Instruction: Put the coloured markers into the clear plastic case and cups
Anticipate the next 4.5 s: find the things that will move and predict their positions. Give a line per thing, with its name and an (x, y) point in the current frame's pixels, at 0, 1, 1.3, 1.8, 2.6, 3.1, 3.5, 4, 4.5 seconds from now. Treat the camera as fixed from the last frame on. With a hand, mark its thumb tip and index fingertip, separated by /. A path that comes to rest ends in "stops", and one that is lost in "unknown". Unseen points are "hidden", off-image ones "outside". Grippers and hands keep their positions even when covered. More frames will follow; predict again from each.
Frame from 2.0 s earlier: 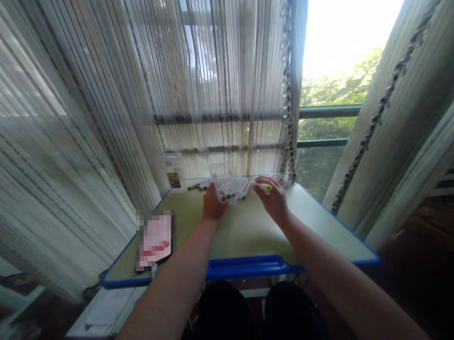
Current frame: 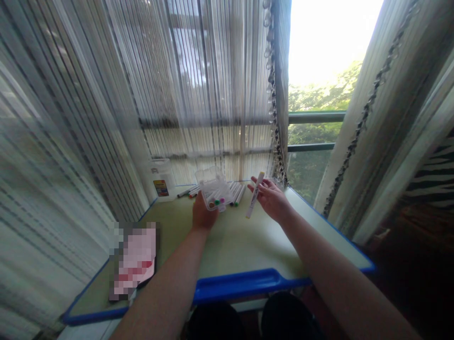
white marker with yellow cap: (255, 195) (257, 187) (253, 190) (263, 188) (234, 202) stops
right hand: (258, 185)/(263, 182) (254, 191)/(252, 182) (253, 190)/(252, 176) (270, 192)/(275, 175) (240, 208)/(235, 202) (236, 210)/(229, 202) (236, 209)/(229, 205) (237, 207)/(230, 202) (236, 208)/(232, 202)

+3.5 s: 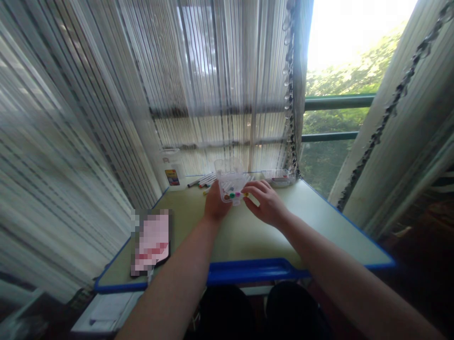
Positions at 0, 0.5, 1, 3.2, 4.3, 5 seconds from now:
white marker with green cap: (249, 186) (249, 186) (249, 186) (249, 186) (253, 198) (259, 192)
right hand: (246, 198)/(238, 194) (246, 196)/(239, 191) (245, 197)/(241, 191) (262, 184)/(255, 175) (256, 204)/(248, 202) (249, 193)/(248, 189)

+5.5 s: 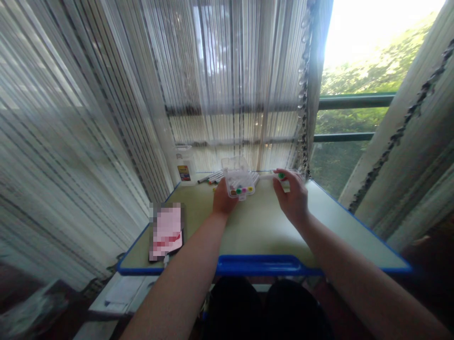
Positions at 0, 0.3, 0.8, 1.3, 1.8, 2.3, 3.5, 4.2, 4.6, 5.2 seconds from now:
white marker with green cap: (276, 176) (277, 177) (282, 175) (270, 193) (266, 192) (266, 188) (273, 174) (256, 184) (251, 187) (251, 188)
right hand: (275, 181)/(274, 173) (282, 183)/(283, 176) (298, 177)/(301, 178) (272, 180)/(276, 170) (261, 190)/(261, 185) (274, 175)/(273, 169) (294, 167)/(297, 166) (264, 189)/(263, 183) (255, 194)/(253, 189) (252, 194)/(253, 189)

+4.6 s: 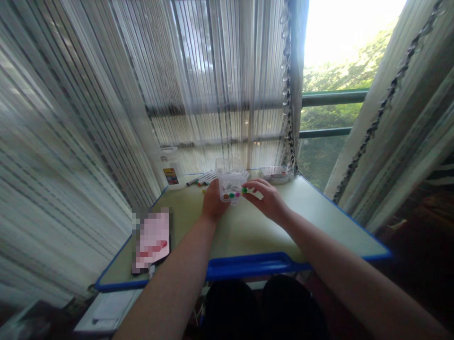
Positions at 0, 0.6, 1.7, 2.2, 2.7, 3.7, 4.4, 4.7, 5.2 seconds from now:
clear plastic marker case: (231, 184) (233, 184) (220, 179) (225, 181) stops
white marker with green cap: (240, 188) (240, 189) (227, 180) (232, 182) stops
white marker with purple cap: hidden hidden (240, 186) (250, 193) (258, 178) (258, 180) (264, 171) (264, 170) (265, 176)
left hand: (229, 191)/(226, 185) (233, 191)/(226, 184) (220, 185)/(218, 179) (223, 187)/(221, 179) (227, 188)/(225, 179) (225, 188)/(223, 180) stops
right hand: (244, 195)/(241, 189) (241, 195)/(242, 189) (247, 200)/(237, 187) (252, 198)/(244, 197) (255, 180)/(251, 178) (255, 174)/(265, 174) (267, 166)/(270, 167) (262, 171)/(266, 168) (267, 164)/(269, 170)

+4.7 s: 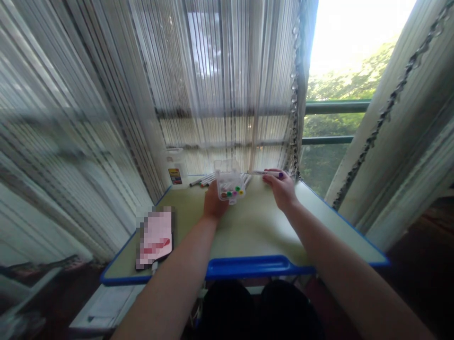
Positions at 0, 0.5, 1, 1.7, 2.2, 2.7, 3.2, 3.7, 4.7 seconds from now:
white marker with purple cap: (266, 174) (267, 180) (263, 176) (264, 175) (264, 176) (274, 173) (274, 178) (261, 184) (242, 192)
right hand: (264, 175)/(268, 172) (270, 168)/(271, 174) (263, 174)/(265, 172) (259, 177)/(266, 176) (258, 178)/(265, 177) (267, 173)/(277, 174) (267, 176)/(278, 177) (251, 185)/(263, 184) (238, 196)/(236, 190)

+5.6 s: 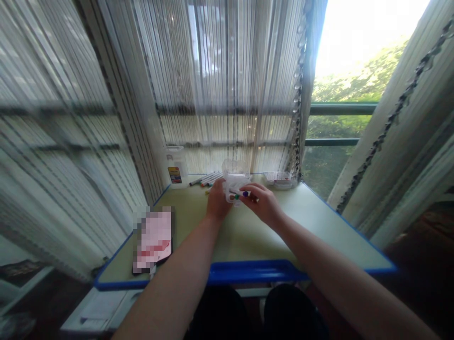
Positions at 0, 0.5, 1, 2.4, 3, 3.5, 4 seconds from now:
clear plastic marker case: (236, 185) (236, 186) (236, 185) (238, 185) (244, 187) (259, 175) (259, 179)
white marker with yellow cap: hidden hidden hidden (247, 194) (253, 194) (268, 182) (268, 186)
white marker with green cap: hidden hidden hidden (244, 190) (250, 190) (264, 178) (264, 182)
white marker with purple cap: (240, 192) (238, 191) (238, 191) (238, 188) (244, 187) (257, 176) (258, 180)
left hand: (230, 193)/(228, 183) (231, 193)/(228, 183) (232, 194)/(229, 183) (235, 192)/(232, 184) (235, 196)/(235, 180) (240, 198)/(244, 190) (242, 193)/(240, 196)
right hand: (241, 197)/(238, 192) (240, 197)/(236, 189) (242, 194)/(235, 191) (247, 200)/(248, 175) (244, 201)/(245, 181) (261, 187)/(261, 173) (260, 185)/(261, 178)

